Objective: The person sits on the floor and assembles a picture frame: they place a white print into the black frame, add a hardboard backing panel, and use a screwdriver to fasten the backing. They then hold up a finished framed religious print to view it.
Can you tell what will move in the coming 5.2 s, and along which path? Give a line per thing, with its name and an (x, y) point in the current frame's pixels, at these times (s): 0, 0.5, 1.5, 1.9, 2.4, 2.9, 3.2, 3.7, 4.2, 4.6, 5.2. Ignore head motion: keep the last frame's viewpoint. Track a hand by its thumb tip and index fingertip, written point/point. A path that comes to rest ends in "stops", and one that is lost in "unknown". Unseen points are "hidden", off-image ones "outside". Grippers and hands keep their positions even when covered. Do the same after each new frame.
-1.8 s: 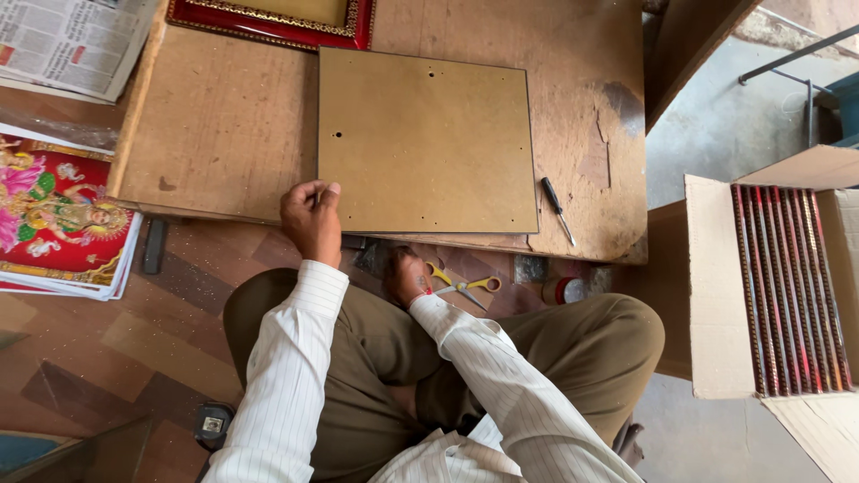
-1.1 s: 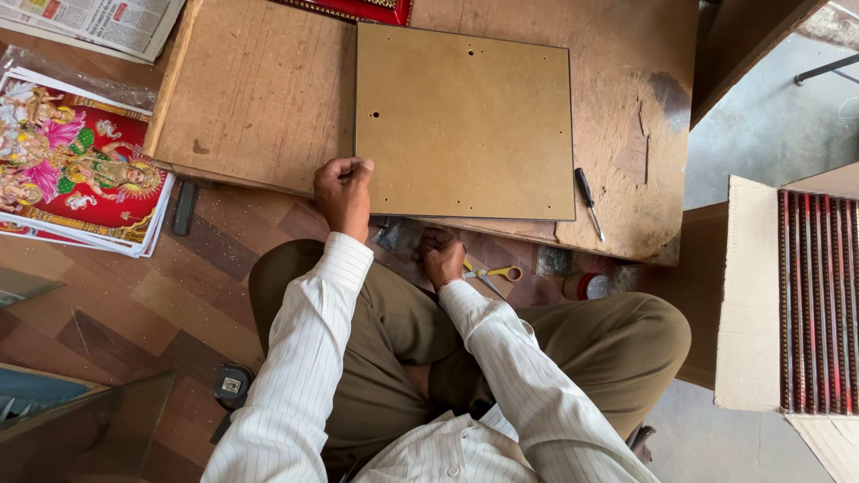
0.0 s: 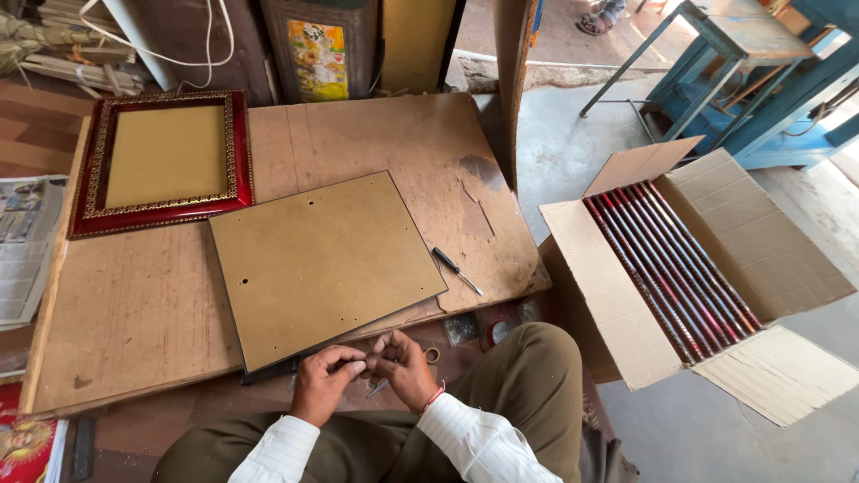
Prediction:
black-handled screwdriver: (456, 270) (456, 270) (449, 269) (458, 248) (452, 249) (335, 305) (327, 307) (320, 302) (318, 300) (320, 300) (325, 295)
left hand: (360, 365)/(361, 358) (366, 374)/(369, 367) (331, 333)/(331, 328) (337, 328)/(334, 322) (343, 321)/(340, 317) (350, 310)/(350, 300) (364, 305)/(363, 300) stops
right hand: (371, 360)/(377, 351) (378, 370)/(383, 358) (454, 276)/(460, 269) (466, 253)/(472, 239) (469, 252)/(487, 214) (377, 289)/(375, 260) (377, 287)/(372, 258) (362, 287)/(364, 259) (367, 284)/(358, 253) (366, 285)/(357, 256) (365, 279)/(363, 258)

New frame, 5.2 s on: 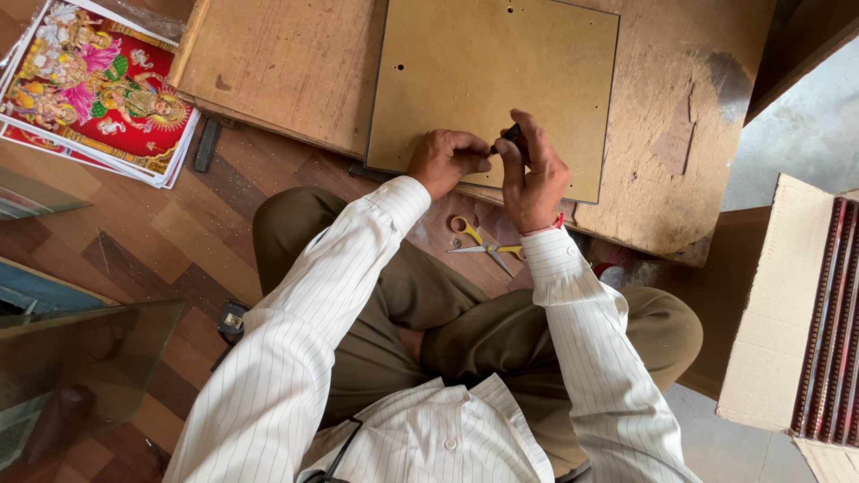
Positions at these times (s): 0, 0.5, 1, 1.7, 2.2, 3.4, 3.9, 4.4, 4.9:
right hand: (504, 140)/(518, 116) (503, 136)/(514, 110) (495, 141)/(504, 127) (492, 138)/(502, 124) (491, 136)/(506, 126) (504, 133)/(504, 119) (499, 134)/(504, 110) (502, 136)/(511, 128) (495, 127)/(512, 126)

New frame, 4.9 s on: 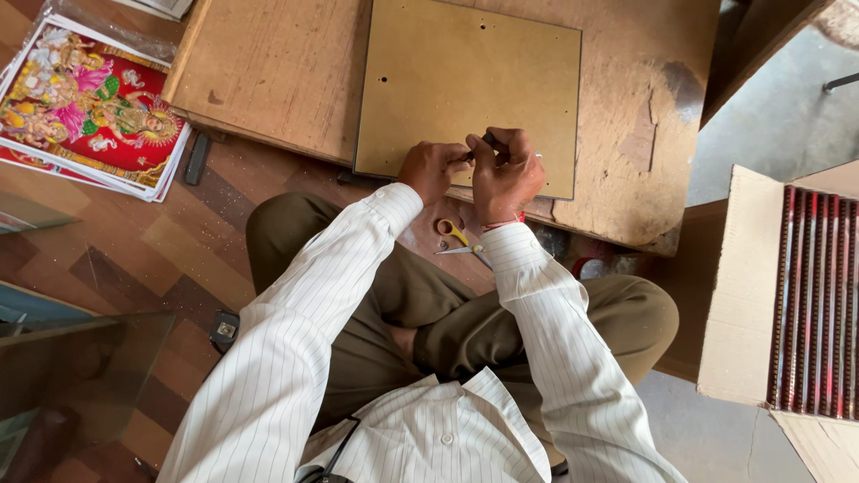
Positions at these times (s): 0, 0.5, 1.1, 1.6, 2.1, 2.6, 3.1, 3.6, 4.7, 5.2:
black picture frame with brown hardboard backing: (468, 97) (468, 97) (468, 97) (460, 99) (400, 90) stops
black-handled screwdriver: (485, 144) (478, 142) (505, 144) (568, 192) (489, 222) (479, 226) (470, 229) (508, 187) (565, 211) (540, 179)
left hand: (468, 163)/(470, 157) (469, 157)/(471, 153) (458, 152)/(457, 135) (367, 129)/(347, 111) (313, 95)/(290, 73) (338, 99)/(335, 95) (410, 140)/(405, 134) (467, 179)/(472, 177) (482, 173)/(475, 173) (471, 180)/(465, 176)
right hand: (474, 138)/(490, 137) (478, 135)/(480, 115) (524, 130)/(530, 112) (544, 188)/(559, 190) (471, 210)/(477, 210) (412, 228)/(413, 226) (458, 224)/(452, 213) (499, 186)/(493, 179) (580, 178)/(574, 168) (551, 160)/(562, 139)

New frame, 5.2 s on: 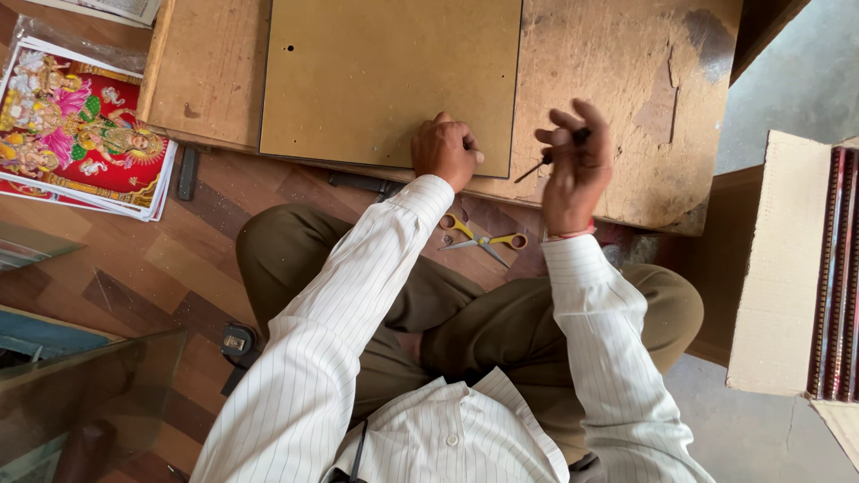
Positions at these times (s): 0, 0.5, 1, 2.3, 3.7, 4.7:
black-handled screwdriver: (550, 154) (525, 146) (512, 134) (518, 132) (510, 131) (510, 133)
left hand: (478, 158)/(470, 155) (473, 151)/(474, 149) (493, 154)/(495, 144) (494, 152)/(496, 141) (497, 149)/(495, 140) (501, 149)/(494, 145)
right hand: (561, 132)/(573, 108) (526, 142)/(541, 103) (506, 131)/(522, 91) (510, 132)/(523, 112) (499, 126)/(511, 120) (507, 128)/(511, 114)

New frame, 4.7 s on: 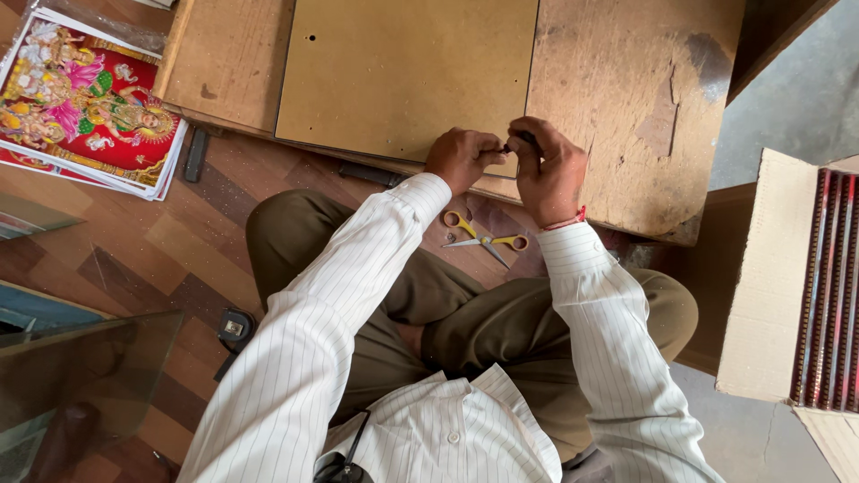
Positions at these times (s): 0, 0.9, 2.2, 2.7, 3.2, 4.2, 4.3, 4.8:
black picture frame with brown hardboard backing: (408, 70) (408, 70) (408, 70) (408, 70) (435, 71) (519, 71) stops
black-handled screwdriver: (517, 140) (518, 137) (515, 135) (570, 135) (552, 166) hidden hidden hidden
left hand: (505, 156)/(498, 152) (501, 155)/(499, 145) (500, 153)/(502, 149) (460, 125)/(472, 109) (336, 117)/(314, 107) (434, 159)/(421, 149) stops
right hand: (515, 134)/(519, 121) (514, 131)/(524, 128) (517, 131)/(517, 118) (567, 121)/(571, 103) (533, 161)/(537, 157) (415, 217)/(417, 207) (415, 218)/(416, 204) (418, 216)/(421, 200)

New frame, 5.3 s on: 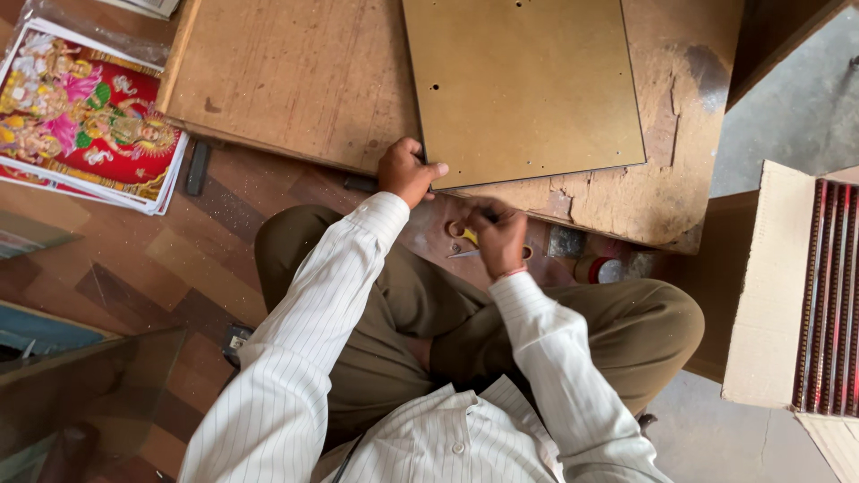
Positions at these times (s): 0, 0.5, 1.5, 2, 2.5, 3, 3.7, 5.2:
black picture frame with brown hardboard backing: (523, 78) (526, 74) (526, 114) (537, 107) (528, 107) (523, 116) stops
black-handled screwdriver: (489, 219) (490, 170) (463, 264) (454, 277) (447, 277) (466, 266) (474, 267) (453, 268)
left hand: (443, 166)/(429, 159) (449, 166)/(433, 158) (435, 202)/(416, 178) (438, 199)/(419, 165) (432, 199)/(413, 168) (436, 205)/(416, 183) (456, 238)/(452, 233) unknown
right hand: (470, 211)/(466, 204) (471, 175)/(471, 166) (453, 249)/(450, 241) (441, 260)/(440, 254) (436, 258)/(434, 252) (449, 245)/(452, 238) (462, 247)/(465, 236) (455, 227)/(460, 232)

